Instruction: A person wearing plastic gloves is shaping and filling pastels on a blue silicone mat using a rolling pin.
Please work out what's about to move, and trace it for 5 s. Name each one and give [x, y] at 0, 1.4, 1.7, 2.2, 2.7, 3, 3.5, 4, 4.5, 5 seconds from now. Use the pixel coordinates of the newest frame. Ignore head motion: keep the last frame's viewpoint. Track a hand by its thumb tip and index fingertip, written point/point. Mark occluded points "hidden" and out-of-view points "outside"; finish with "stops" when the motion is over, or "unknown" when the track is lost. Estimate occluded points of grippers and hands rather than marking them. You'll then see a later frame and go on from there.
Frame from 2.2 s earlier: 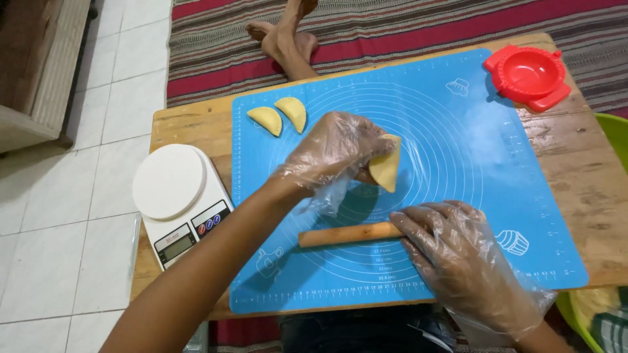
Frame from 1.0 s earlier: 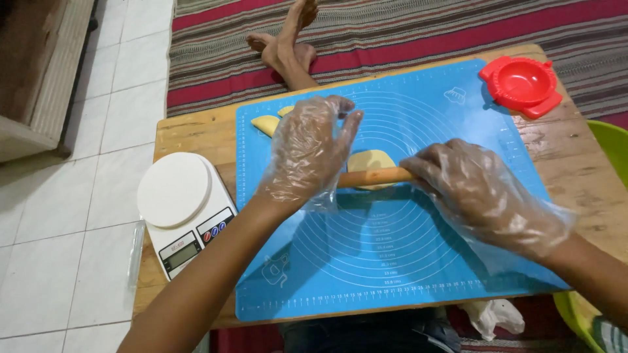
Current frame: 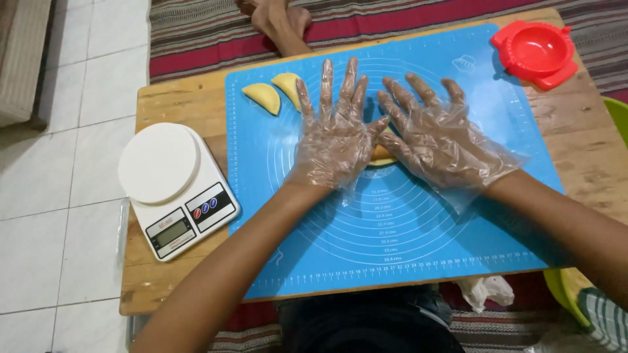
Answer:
flat yellow dough sheet: [381, 146] [375, 150] [379, 154] [379, 157] [377, 157] [378, 157] [375, 160] [376, 166] [387, 141] [381, 145]
wooden rolling pin: [387, 152] [396, 181] [399, 199] [407, 219] [406, 217] [406, 217] [404, 218] [405, 218] [406, 218] [418, 213]
left hand: [382, 122]/[364, 74] [395, 187]/[380, 144] [359, 142]/[353, 135] [394, 142]/[392, 134] [376, 135]/[390, 127] [381, 129]/[382, 130] [383, 146]/[391, 138] [392, 146]/[399, 132] [381, 134]/[380, 114] [357, 122]/[350, 107]
right hand: [389, 140]/[383, 96] [399, 205]/[389, 152] [405, 231]/[395, 194] [402, 233]/[394, 209] [401, 232]/[392, 207] [400, 233]/[391, 208] [399, 233]/[390, 208] [399, 231]/[389, 207] [400, 232]/[389, 207] [411, 225]/[401, 204]

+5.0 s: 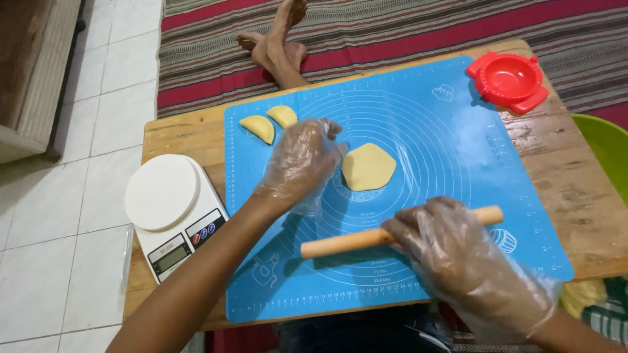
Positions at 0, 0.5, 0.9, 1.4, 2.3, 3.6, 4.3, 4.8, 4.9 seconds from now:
flat yellow dough sheet: [368, 168] [368, 168] [371, 173] [370, 164] [370, 169] [371, 179] [370, 181] stops
wooden rolling pin: [402, 233] [384, 162] [383, 167] [382, 167] [391, 186] [401, 227] stops
left hand: [342, 148]/[336, 134] [357, 139]/[349, 124] [368, 141]/[350, 115] [376, 145]/[351, 114] [378, 174]/[361, 139] [374, 152]/[375, 130] [372, 162]/[384, 147] [375, 174]/[387, 152] [380, 171]/[384, 162]
right hand: [397, 245]/[385, 225] [386, 172]/[383, 156] [377, 141]/[378, 119] [381, 150]/[378, 120] [390, 179]/[385, 148] [411, 257]/[402, 226] [407, 261]/[397, 226] [407, 260]/[397, 225] [403, 261]/[399, 219]

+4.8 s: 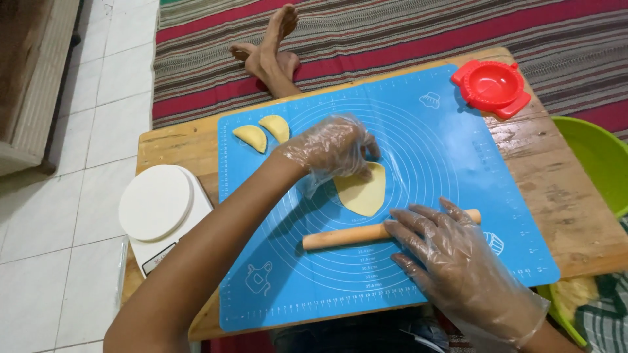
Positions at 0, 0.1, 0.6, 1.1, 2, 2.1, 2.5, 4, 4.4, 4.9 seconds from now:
flat yellow dough sheet: [360, 186] [361, 188] [362, 189] [357, 172] [352, 176] [352, 176] [352, 176] [356, 170] [357, 172] [355, 176]
wooden rolling pin: [391, 230] [391, 230] [391, 230] [391, 230] [382, 216] [379, 212] [370, 170] [369, 184] [368, 191] [369, 202]
left hand: [365, 177]/[377, 156] [369, 174]/[374, 166] [370, 172]/[372, 165] [336, 165]/[341, 158] [324, 149]/[321, 142] [331, 149]/[327, 141] [348, 127]/[339, 120] [363, 168]/[337, 128] [360, 175]/[340, 141] [364, 195]/[345, 154]
right hand: [397, 262]/[387, 227] [394, 263]/[388, 222] [382, 210]/[373, 190] [374, 164]/[372, 162] [393, 222]/[393, 212] [393, 217]/[392, 208] [373, 179]/[368, 168] [379, 186]/[368, 149] [377, 203]/[370, 160] [381, 226]/[374, 178]

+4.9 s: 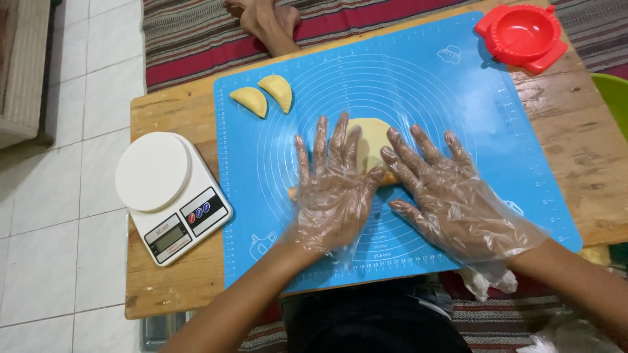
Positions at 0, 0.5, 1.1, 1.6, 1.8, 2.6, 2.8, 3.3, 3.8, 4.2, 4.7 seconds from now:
flat yellow dough sheet: [367, 151] [365, 158] [366, 161] [365, 160] [365, 160] [362, 162] [365, 165] [370, 143] [367, 142] [366, 148] [361, 147]
wooden rolling pin: [382, 179] [385, 206] [383, 205] [383, 205] [383, 205] [383, 205] [383, 205] [383, 205] [383, 205] [383, 205] [377, 203]
left hand: [377, 172]/[356, 127] [342, 133]/[338, 119] [364, 140]/[359, 135] [358, 121]/[350, 125] [359, 133]/[350, 127] [376, 145]/[366, 123] [375, 154]/[364, 137] [376, 127]/[371, 109] [348, 139]/[340, 130] [338, 137]/[338, 135] [350, 210]/[336, 196]
right hand: [394, 204]/[387, 153] [399, 238]/[392, 195] [411, 166]/[403, 135] [383, 145]/[384, 123] [379, 145]/[382, 122] [377, 148]/[379, 135] [373, 147]/[377, 143] [379, 160]/[375, 143] [380, 135]/[377, 132] [385, 132]/[381, 123] [412, 214]/[397, 196]

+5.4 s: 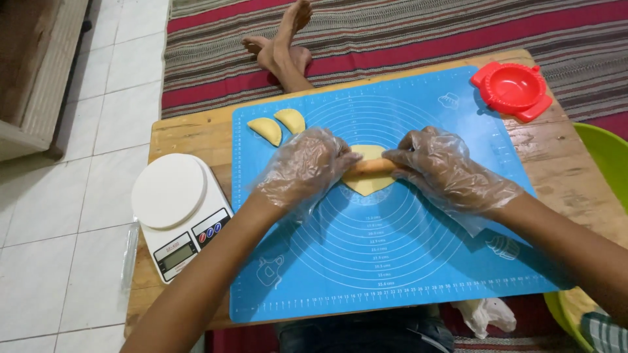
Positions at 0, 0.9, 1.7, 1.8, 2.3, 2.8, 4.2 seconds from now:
wooden rolling pin: [378, 166] [376, 166] [375, 185] [376, 186] [380, 195] [382, 212] [384, 226]
left hand: [358, 156]/[347, 158] [368, 141]/[349, 101] [367, 166]/[349, 129] [367, 171]/[351, 131] [368, 188]/[354, 148] [375, 215]/[356, 171] [355, 144]/[350, 147]
right hand: [393, 174]/[391, 159] [380, 152]/[375, 115] [385, 184]/[377, 144] [387, 187]/[376, 148] [382, 211]/[375, 164] [390, 252]/[382, 193] [382, 157]/[389, 140]

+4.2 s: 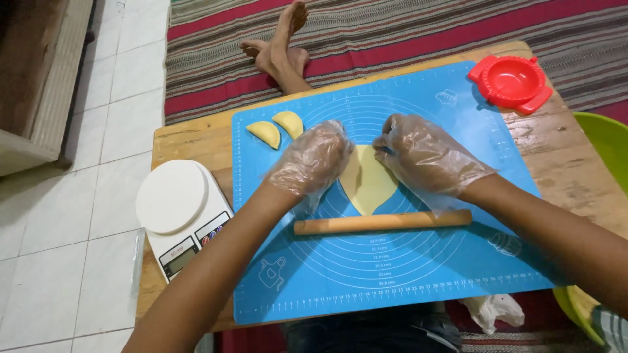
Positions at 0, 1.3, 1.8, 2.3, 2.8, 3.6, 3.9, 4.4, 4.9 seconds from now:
flat yellow dough sheet: [369, 177] [368, 183] [367, 186] [366, 163] [368, 167] [366, 167] [363, 167] [362, 172] [366, 176]
wooden rolling pin: [383, 223] [383, 223] [383, 223] [383, 223] [383, 223] [383, 223] [376, 221] [375, 169] [375, 175]
left hand: [352, 145]/[348, 148] [360, 161]/[364, 155] [368, 159]/[370, 158] [364, 137]/[360, 135] [349, 164]/[342, 162] [336, 159]/[329, 165] [341, 162]/[322, 158] [343, 133]/[338, 124] [354, 144]/[345, 116]
right hand: [379, 156]/[386, 139] [369, 155]/[370, 147] [381, 190]/[380, 165] [380, 176]/[370, 157] [384, 165]/[380, 159] [395, 156]/[396, 143] [418, 239]/[407, 217] [398, 175]/[388, 161] [371, 147]/[370, 127]

